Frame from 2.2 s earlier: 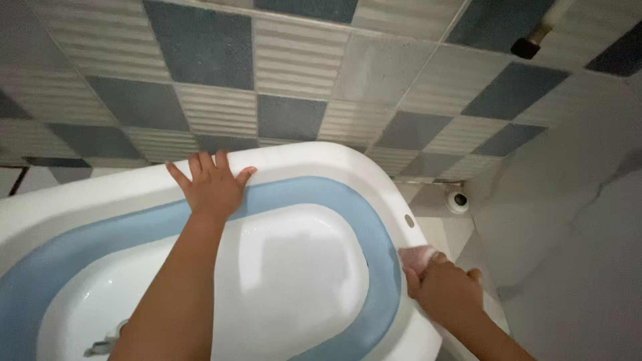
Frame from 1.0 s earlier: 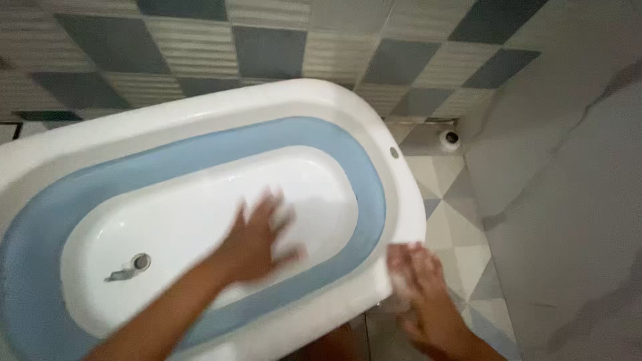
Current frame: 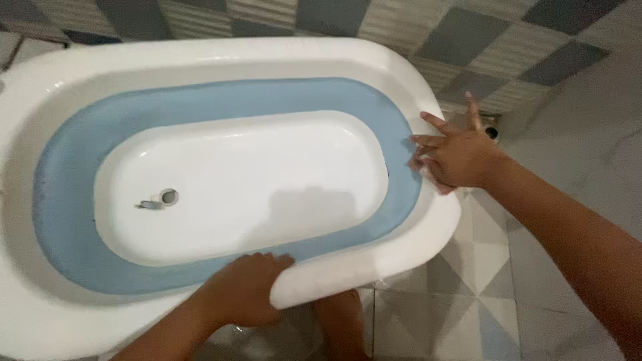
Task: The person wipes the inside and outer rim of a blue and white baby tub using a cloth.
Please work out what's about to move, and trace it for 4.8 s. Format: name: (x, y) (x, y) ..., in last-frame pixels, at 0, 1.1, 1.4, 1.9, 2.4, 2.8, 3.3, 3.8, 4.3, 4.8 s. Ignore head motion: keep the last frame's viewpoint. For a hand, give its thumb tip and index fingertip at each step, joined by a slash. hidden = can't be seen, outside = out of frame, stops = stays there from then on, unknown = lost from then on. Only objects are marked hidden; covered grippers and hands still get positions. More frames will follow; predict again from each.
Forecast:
small pinkish-brown cloth: (429, 165) (315, 277) (291, 283) (288, 284) (307, 271) (264, 292) outside outside outside outside
left hand: (279, 317)/(292, 275) (290, 327)/(294, 262) (39, 231)/outside (46, 260)/outside (43, 257)/outside (28, 256)/outside outside outside (17, 295)/outside (15, 295)/outside
right hand: (427, 164)/(421, 163) (304, 314)/(302, 260) (279, 323)/(278, 259) (277, 329)/(293, 291) (296, 309)/(311, 272) (254, 299)/(241, 274) outside outside outside outside

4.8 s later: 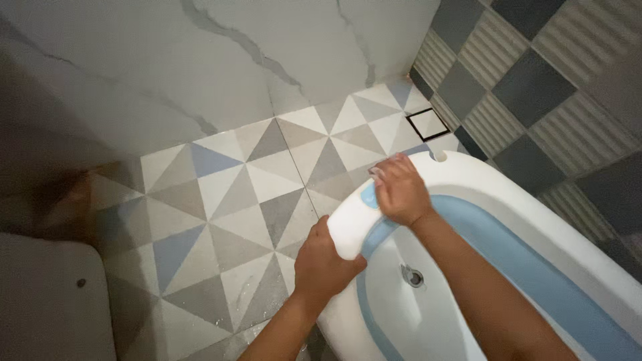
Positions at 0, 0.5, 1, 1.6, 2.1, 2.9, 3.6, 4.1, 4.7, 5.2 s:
small pinkish-brown cloth: (386, 168) (438, 157) (421, 161) (418, 192) (379, 222) (370, 237) (404, 198) (380, 232) (411, 181) (385, 201)
right hand: (378, 183)/(370, 175) (424, 159)/(427, 175) (414, 181)/(409, 159) (408, 201)/(421, 180) (384, 220)/(387, 221) (373, 232)/(372, 230) (417, 197)/(417, 186) (393, 236)/(384, 237) (404, 204)/(396, 204) (391, 214)/(381, 219)

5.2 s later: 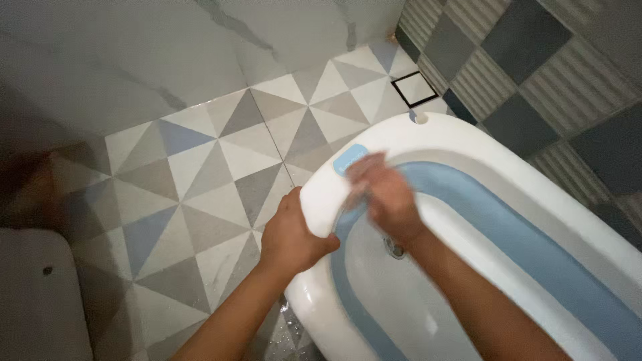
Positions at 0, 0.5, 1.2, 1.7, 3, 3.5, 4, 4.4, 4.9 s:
small pinkish-brown cloth: (363, 172) (336, 184) (330, 170) (354, 156) (354, 150) (349, 152) (421, 114) (364, 139) (538, 186)
right hand: (370, 186)/(359, 192) (341, 204)/(332, 189) (329, 164)/(329, 144) (354, 150)/(353, 146) (353, 157)/(343, 147) (338, 158)/(339, 155) (402, 125)/(397, 121) (363, 154)/(352, 137) (533, 176)/(529, 195)

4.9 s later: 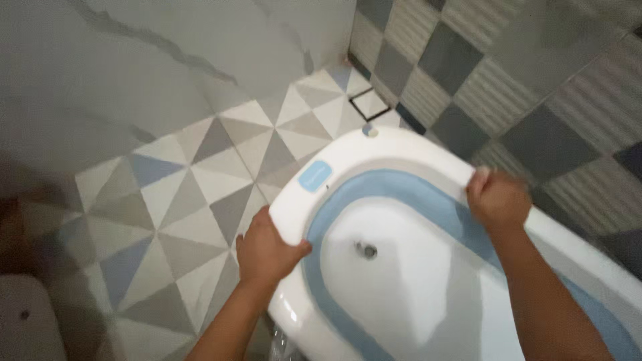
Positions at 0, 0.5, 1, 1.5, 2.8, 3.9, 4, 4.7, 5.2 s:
small pinkish-brown cloth: (483, 180) (323, 149) (293, 189) (270, 201) (305, 202) (321, 316) (369, 355) outside outside
left hand: (307, 249)/(276, 216) (304, 253)/(277, 218) (221, 239)/(223, 215) (260, 226)/(228, 208) (237, 220)/(249, 212) (321, 229)/(280, 188) (319, 229)/(282, 188) outside outside
right hand: (478, 172)/(477, 189) (314, 160)/(312, 154) (282, 212)/(286, 207) (262, 214)/(281, 210) (329, 200)/(312, 176) (304, 325)/(326, 300) outside/(377, 340) outside outside

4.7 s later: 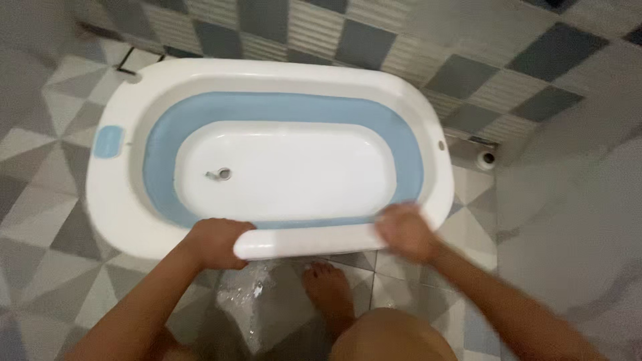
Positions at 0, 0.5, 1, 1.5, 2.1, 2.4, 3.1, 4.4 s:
small pinkish-brown cloth: (391, 221) (435, 190) (403, 112) (308, 161) (184, 145) (306, 127) (322, 153) (332, 206)
left hand: (245, 266)/(256, 237) (245, 270)/(257, 238) (246, 259)/(254, 243) (225, 261)/(220, 237) (195, 241)/(173, 248) (196, 232)/(172, 245) (233, 225)/(206, 209) (240, 213)/(216, 199)
right hand: (372, 237)/(376, 226) (426, 191)/(448, 176) (390, 116)/(410, 90) (304, 178)/(308, 158) (178, 160)/(164, 156) (299, 136)/(297, 130) (322, 162)/(312, 155) (333, 215)/(325, 209)

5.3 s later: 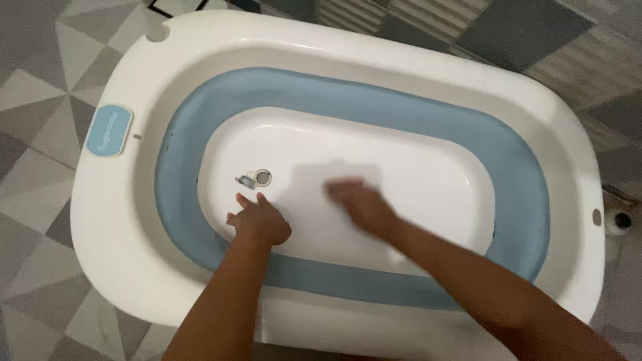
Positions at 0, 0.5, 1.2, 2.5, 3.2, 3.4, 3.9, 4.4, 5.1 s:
small pinkish-brown cloth: (343, 190) (374, 207) (362, 147) (268, 165) (260, 144) (267, 169) (260, 177) (274, 142) (288, 171)
left hand: (282, 225)/(257, 196) (277, 227)/(260, 193) (268, 232)/(251, 194) (262, 224)/(250, 191) (261, 223)/(252, 192) (261, 224)/(252, 194) (257, 227)/(249, 201) (249, 194)/(252, 173) (262, 216)/(257, 181)
right hand: (342, 198)/(331, 191) (379, 206)/(376, 204) (364, 160)/(358, 157) (274, 179)/(264, 173) (266, 160)/(261, 159) (268, 180)/(253, 174) (262, 195)/(248, 185) (279, 153)/(277, 153) (291, 183)/(277, 175)

